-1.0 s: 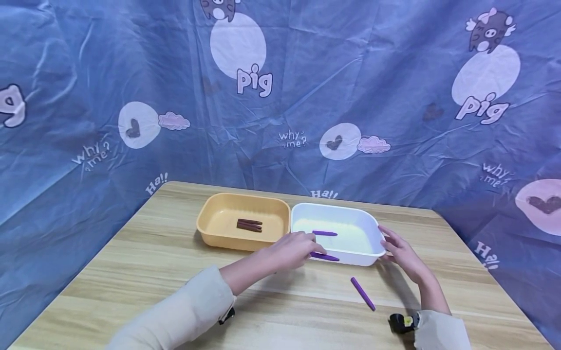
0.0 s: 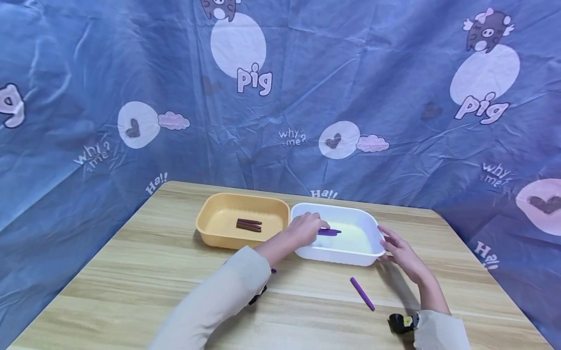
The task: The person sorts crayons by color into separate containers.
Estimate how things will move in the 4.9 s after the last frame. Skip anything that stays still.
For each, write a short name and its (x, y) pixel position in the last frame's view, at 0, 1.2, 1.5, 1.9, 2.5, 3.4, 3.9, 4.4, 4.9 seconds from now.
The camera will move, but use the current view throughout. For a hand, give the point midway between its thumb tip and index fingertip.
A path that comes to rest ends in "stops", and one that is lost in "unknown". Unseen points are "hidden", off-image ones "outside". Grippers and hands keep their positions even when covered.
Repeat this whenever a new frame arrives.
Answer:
purple crayon: (273, 271) (273, 271) (273, 271) (273, 271) (273, 271) (273, 271) (259, 256) (260, 259) (269, 251)
left hand: (327, 231) (326, 232) (326, 229) (323, 229) (300, 240) (261, 264) (263, 265) (263, 264) (270, 257)

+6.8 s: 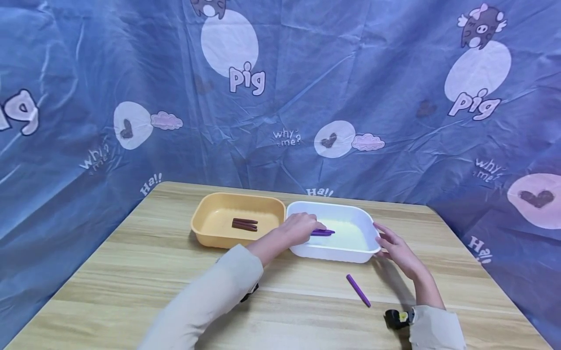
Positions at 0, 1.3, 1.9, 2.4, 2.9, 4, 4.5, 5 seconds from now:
left hand: (323, 232) (323, 237) (321, 230) (344, 246) (364, 285) (369, 294) (368, 291) (361, 279)

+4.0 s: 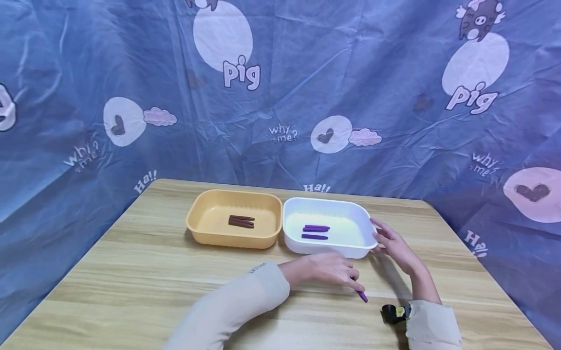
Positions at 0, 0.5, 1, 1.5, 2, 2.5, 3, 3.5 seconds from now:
purple crayon: (359, 290) (357, 287) (353, 275) (357, 260) (344, 232) (329, 218) (320, 219) (320, 222)
left hand: (363, 289) (362, 286) (356, 274) (357, 258) (347, 231) (333, 218) (323, 219) (325, 223)

